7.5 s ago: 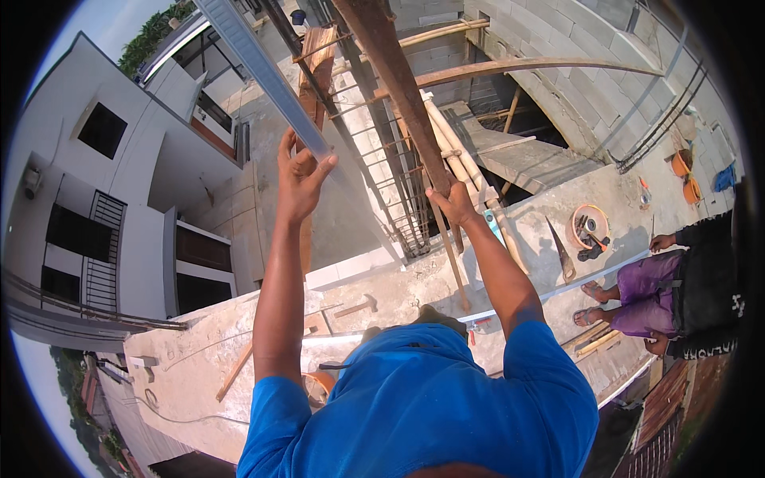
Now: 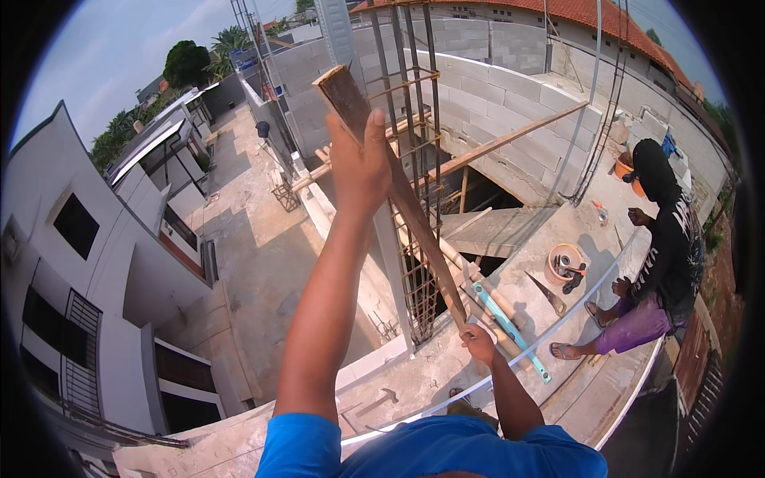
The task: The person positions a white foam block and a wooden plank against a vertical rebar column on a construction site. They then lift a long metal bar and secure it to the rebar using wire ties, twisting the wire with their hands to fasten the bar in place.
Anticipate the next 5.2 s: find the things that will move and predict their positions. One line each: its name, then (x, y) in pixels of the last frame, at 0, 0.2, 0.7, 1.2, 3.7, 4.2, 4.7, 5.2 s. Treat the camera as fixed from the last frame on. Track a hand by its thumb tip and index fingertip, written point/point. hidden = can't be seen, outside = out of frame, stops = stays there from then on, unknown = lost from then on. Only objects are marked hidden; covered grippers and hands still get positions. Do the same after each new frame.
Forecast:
long brown wooden plank: (412, 215) (396, 213) (392, 217) (547, 231) (523, 258) (472, 247) (429, 227) (385, 211)
left hand: (382, 113)/(361, 111) (365, 123)/(343, 116) (326, 107)/(329, 106) (343, 97)/(361, 103) unknown
right hand: (462, 338)/(465, 328) (456, 290)/(451, 296) (444, 267)/(448, 273) (549, 245)/(541, 235) (502, 268)/(512, 259) (460, 276)/(466, 267) (458, 285)/(460, 274) (446, 292)/(444, 277)

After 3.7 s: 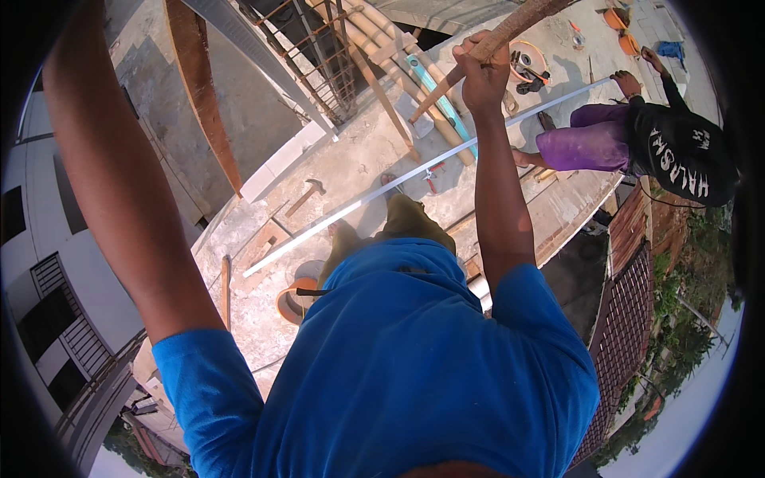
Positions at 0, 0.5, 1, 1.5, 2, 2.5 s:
long brown wooden plank: (490, 45) (406, 15) outside outside outside (247, 6)
right hand: (452, 50)/(470, 42) (384, 51)/(394, 39) (382, 62)/(385, 48) (363, 72)/(360, 51) stops

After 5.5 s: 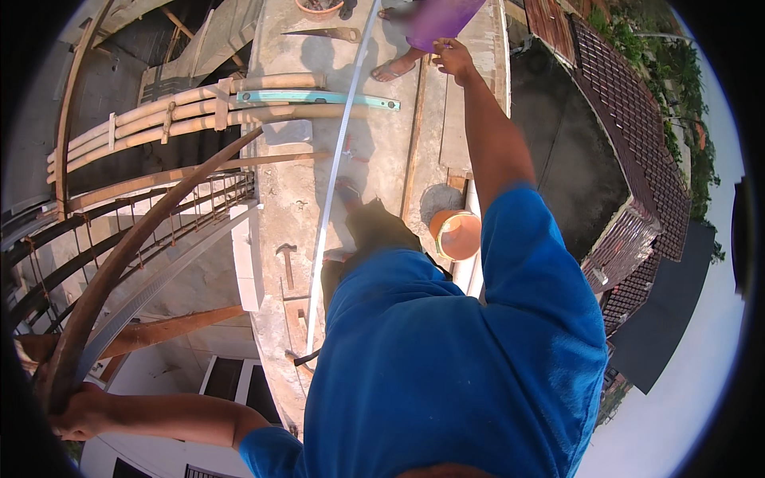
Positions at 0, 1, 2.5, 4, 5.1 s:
long brown wooden plank: (134, 239) (141, 236) (210, 163) (127, 167) (126, 158)
right hand: (434, 43)/(436, 43) (417, 39)/(420, 34) (388, 161)/(387, 159) unknown

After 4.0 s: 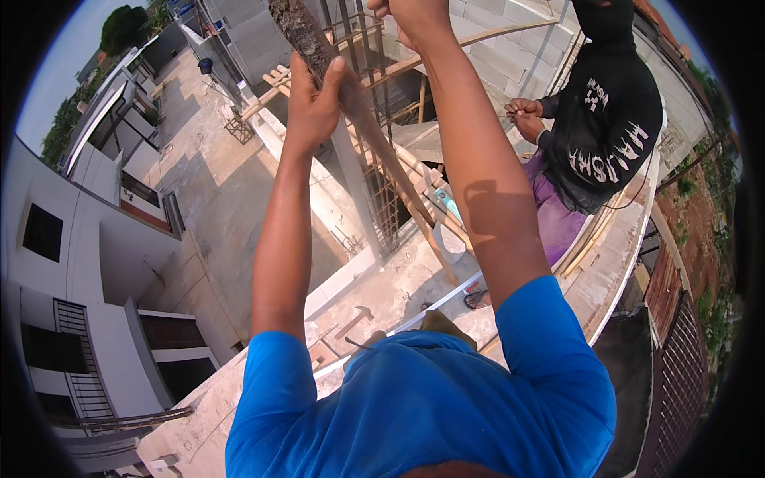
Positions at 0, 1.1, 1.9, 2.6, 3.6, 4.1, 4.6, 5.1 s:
long brown wooden plank: (373, 137) (378, 133) (375, 134) (357, 117) (360, 126) (357, 123) (363, 122) (367, 110)
thin wire tie: hidden hidden (408, 138) hidden (408, 144) (420, 131) (531, 151) (522, 104)
left hand: (340, 58)/(330, 57) (349, 55)/(337, 50) (348, 58)/(337, 52) (344, 60)/(332, 51) (343, 53)/(333, 49) (345, 58)/(331, 52) (342, 54)/(331, 47) (342, 27)/(333, 18)
right hand: outside outside (412, 138)/(409, 135) (457, 113)/(438, 112) (412, 157)/(411, 147) (420, 136)/(420, 128) (531, 146)/(527, 136) (528, 104)/(512, 105)

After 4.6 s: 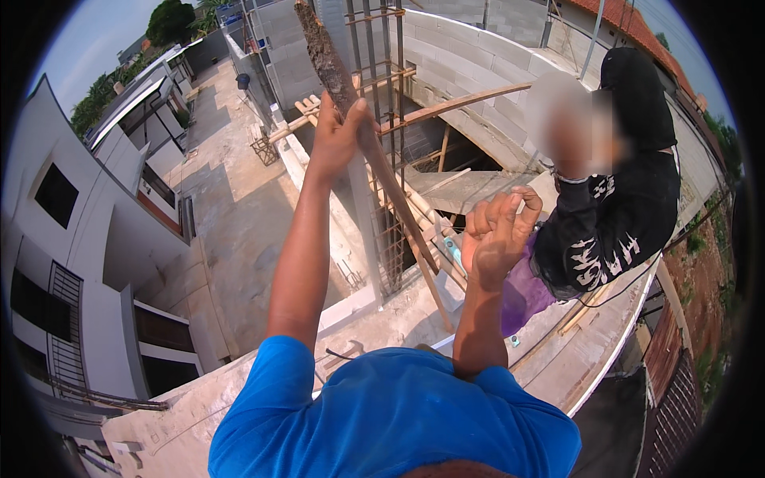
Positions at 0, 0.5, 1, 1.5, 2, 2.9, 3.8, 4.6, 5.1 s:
long brown wooden plank: (379, 165) (380, 136) (381, 143) (370, 147) (370, 147) (381, 147) (375, 156) (381, 173) (378, 162)
thin wire tie: (516, 201) (514, 158) (444, 233) (437, 213) (428, 188) (354, 66) (378, 99) (374, 116) (373, 120)
left hand: (364, 101)/(356, 92) (368, 75)/(362, 65) (368, 82)/(361, 70) (362, 85)/(358, 75) (358, 84)/(356, 70) (365, 74)/(362, 63) (363, 89)/(374, 80) (366, 101)/(368, 98) (366, 90)/(369, 90)
right hand: (516, 196)/(514, 187) (519, 158)/(505, 159) (449, 226)/(440, 235) (551, 269)/(544, 242) (444, 188)/(431, 188) (320, 71)/(364, 65) (388, 103)/(391, 104) (378, 122)/(379, 132) (394, 134)/(378, 135)

